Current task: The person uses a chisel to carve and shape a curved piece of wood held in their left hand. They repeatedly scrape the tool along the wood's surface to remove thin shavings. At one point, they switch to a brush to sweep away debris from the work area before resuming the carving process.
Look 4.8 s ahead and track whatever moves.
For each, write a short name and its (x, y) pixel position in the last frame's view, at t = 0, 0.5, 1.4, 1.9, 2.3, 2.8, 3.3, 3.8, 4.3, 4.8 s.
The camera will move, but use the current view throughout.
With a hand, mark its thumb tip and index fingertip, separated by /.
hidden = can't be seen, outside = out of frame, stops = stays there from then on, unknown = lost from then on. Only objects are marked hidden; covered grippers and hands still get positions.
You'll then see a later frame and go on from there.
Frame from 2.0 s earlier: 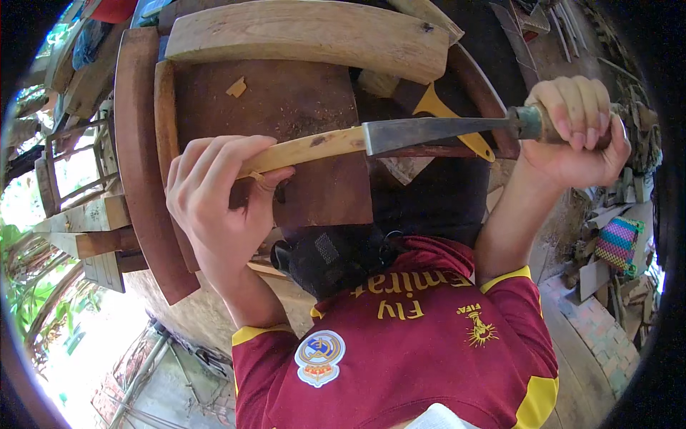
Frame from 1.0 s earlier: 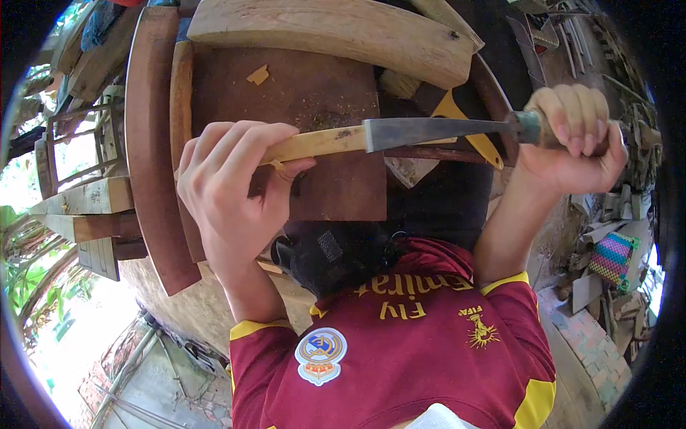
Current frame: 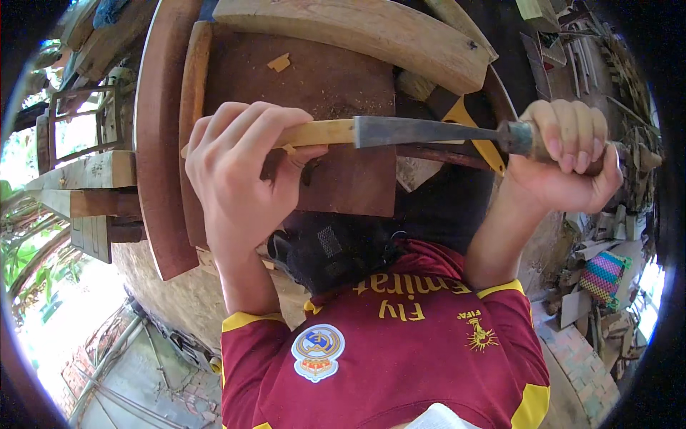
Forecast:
wooden-handled chisel: (491, 135) (485, 137) (477, 136) (488, 141) (490, 141) (493, 153) (471, 150) (528, 147) (534, 163) (510, 157)
thin curved wood piece: (332, 132) (335, 133) (329, 135) (330, 134) (330, 133) (333, 134) (326, 135) (353, 135) (362, 136) (360, 138)
left hand: (315, 139)/(300, 122) (325, 142)/(314, 124) (320, 142)/(314, 127) (317, 140)/(313, 126) (319, 142)/(308, 121) stops
right hand: (618, 156)/(601, 160) (610, 160)/(594, 161) (605, 155)/(589, 162) (615, 167)/(596, 170) (616, 168)/(597, 173) (611, 185)/(592, 193) (599, 179)/(579, 183) (624, 188)/(608, 185) (624, 186)/(609, 186) (620, 181)/(603, 184)

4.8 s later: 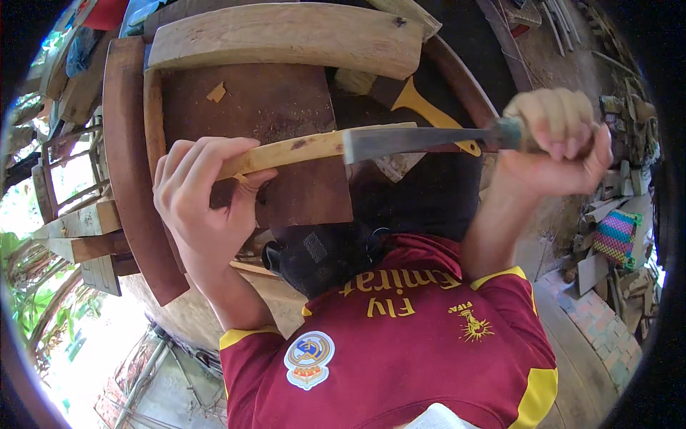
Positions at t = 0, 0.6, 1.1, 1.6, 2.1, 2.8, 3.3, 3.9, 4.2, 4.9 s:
wooden-handled chisel: (479, 135) (459, 126) (437, 126) (475, 136) (512, 143) (506, 138) (449, 132) (456, 133) (448, 128) (425, 136)
thin curved wood piece: (304, 149) (295, 149) (279, 151) (286, 151) (284, 150) (286, 150) (285, 148) (283, 148) (282, 148) (267, 154)
right hand: (614, 142)/(593, 148) (608, 131)/(585, 140) (602, 137)/(574, 145) (617, 160)/(592, 162) (635, 185)/(614, 179) (636, 181)/(615, 179) (615, 153)/(586, 154) (615, 152)/(587, 156) (620, 160)/(589, 156) (615, 156)/(581, 154)

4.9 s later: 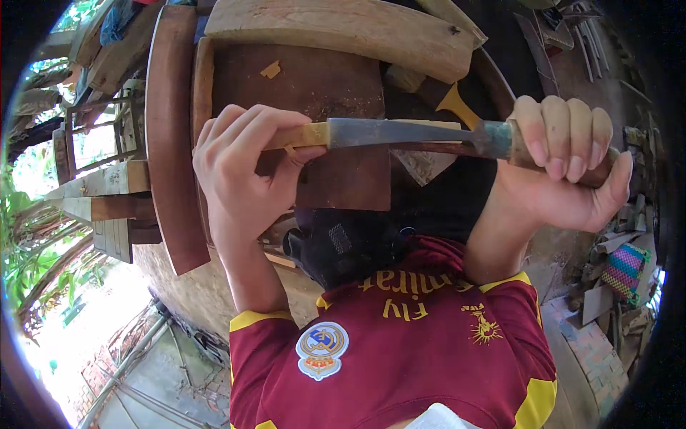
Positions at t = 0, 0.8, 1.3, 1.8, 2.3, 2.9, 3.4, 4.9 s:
wooden-handled chisel: (472, 137) (520, 143) (525, 147) (545, 154) (545, 157) (529, 154) (498, 146) (529, 146)
thin curved wood piece: (318, 134) (335, 132) (338, 133) (336, 130) (337, 131) (339, 133) (333, 133) (325, 128)
left hand: (317, 142)/(300, 124) (315, 144)/(299, 124) (309, 145)/(297, 125) (306, 142)/(291, 124) (304, 143)/(290, 125) (308, 144)/(296, 126) (311, 142)/(297, 126) (297, 138)/(287, 123)
right hand: (630, 173)/(602, 170) (649, 180)/(627, 178) (648, 182)/(627, 182) (648, 193)/(629, 195) (653, 209)/(632, 200) (651, 190)/(628, 194) (638, 177)/(610, 173) (648, 191)/(625, 190)

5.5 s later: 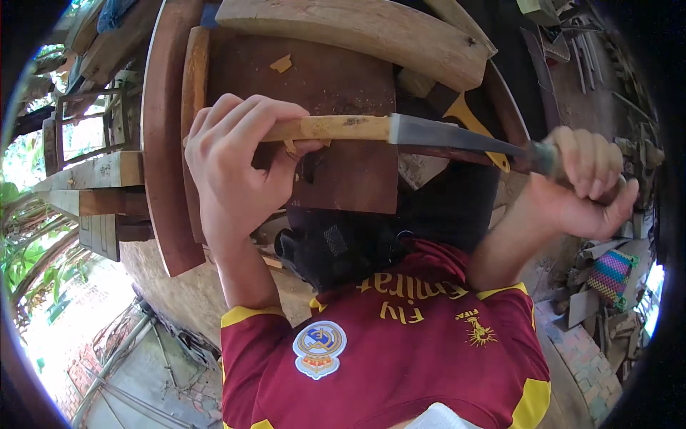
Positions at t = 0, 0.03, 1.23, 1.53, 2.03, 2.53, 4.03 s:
wooden-handled chisel: (514, 151) (497, 144) (462, 159) (456, 160) (480, 160) (491, 162) (502, 148)
thin curved wood piece: (334, 127) (334, 127) (316, 130) (313, 125) (336, 127) (345, 131) (363, 127)
left hand: (296, 138)/(296, 119) (297, 137)/(297, 119) (330, 153)/(296, 92) (285, 129)/(203, 86) (263, 136)/(229, 105) (279, 140)/(249, 103) (269, 140)/(266, 115)
right hand: (630, 187)/(606, 185) (625, 179)/(599, 180) (604, 229)/(552, 172) (546, 227)/(544, 155) (536, 208)/(551, 161) (540, 206)/(535, 159) (547, 192)/(539, 143)

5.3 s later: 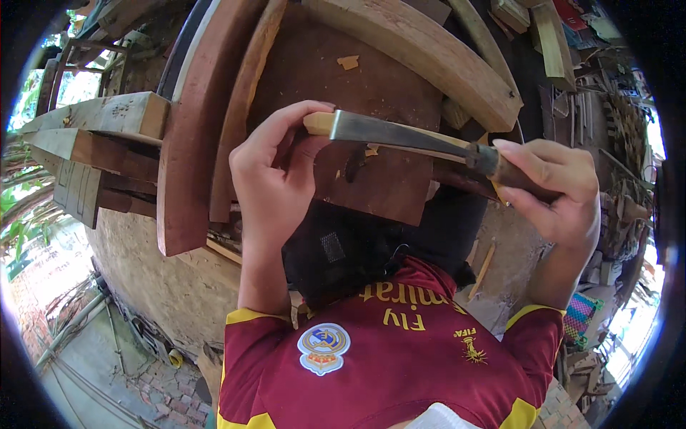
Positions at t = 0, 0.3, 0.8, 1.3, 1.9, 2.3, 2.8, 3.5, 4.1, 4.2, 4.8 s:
wooden-handled chisel: (456, 151) (488, 162) (468, 145) (438, 142) (528, 183) (548, 201) (529, 186) (527, 181) (526, 180) (505, 167) (484, 162)
thin curved wood piece: (407, 129) (410, 129) (413, 145) (404, 126) (417, 139) (413, 145) (409, 144) (408, 142) (407, 141) (388, 137) (405, 131)
left hand: (317, 134)/(323, 107) (321, 130)/(324, 107) (324, 129)/(327, 106) (325, 129)/(325, 107) (317, 129)/(320, 109) (323, 134)/(314, 110) (333, 137)/(306, 104) (327, 136)/(310, 116) (331, 136)/(315, 114) (330, 135)/(315, 113) (335, 137)/(319, 115)
right hand: (514, 197)/(507, 147) (533, 203)/(531, 158) (524, 192)/(513, 140) (510, 194)/(501, 138) (558, 225)/(562, 180) (575, 238)/(585, 204) (559, 220)/(567, 186) (560, 220)/(569, 182) (559, 215)/(568, 178) (548, 206)/(555, 165) (531, 205)/(537, 158)

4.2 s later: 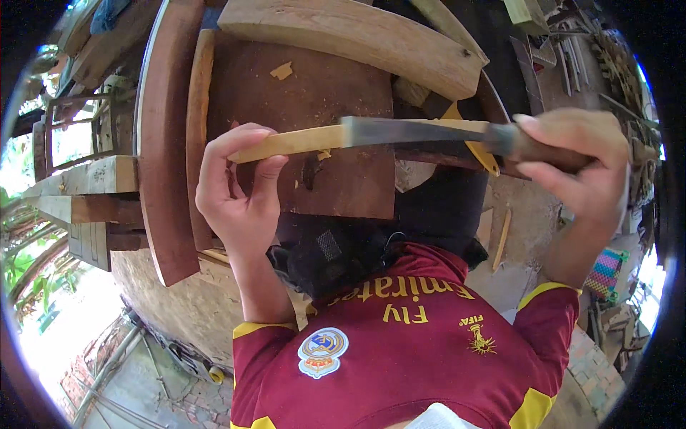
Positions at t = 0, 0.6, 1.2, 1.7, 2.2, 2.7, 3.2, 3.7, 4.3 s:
wooden-handled chisel: (474, 135) (446, 136) (456, 136) (446, 134) (406, 130) (392, 140) (481, 150) (539, 150) (525, 138)
thin curved wood piece: (339, 136) (353, 126) (319, 139) (340, 126) (346, 120) (346, 125) (376, 115) (369, 123) (372, 128)
left hand: (281, 149)/(260, 134) (286, 150)/(264, 134) (278, 147)/(262, 131) (282, 146)/(267, 133) (288, 146)/(272, 133) (284, 152)/(268, 132) (302, 149)/(275, 124) (292, 146)/(265, 135) (299, 146)/(269, 135)
right hand: (534, 168)/(531, 120) (511, 172)/(505, 118) (516, 176)/(512, 122) (508, 171)/(502, 114) (478, 161)/(467, 110) (471, 166)/(457, 113) (521, 183)/(526, 140) (570, 186)/(574, 152) (565, 173)/(567, 136)

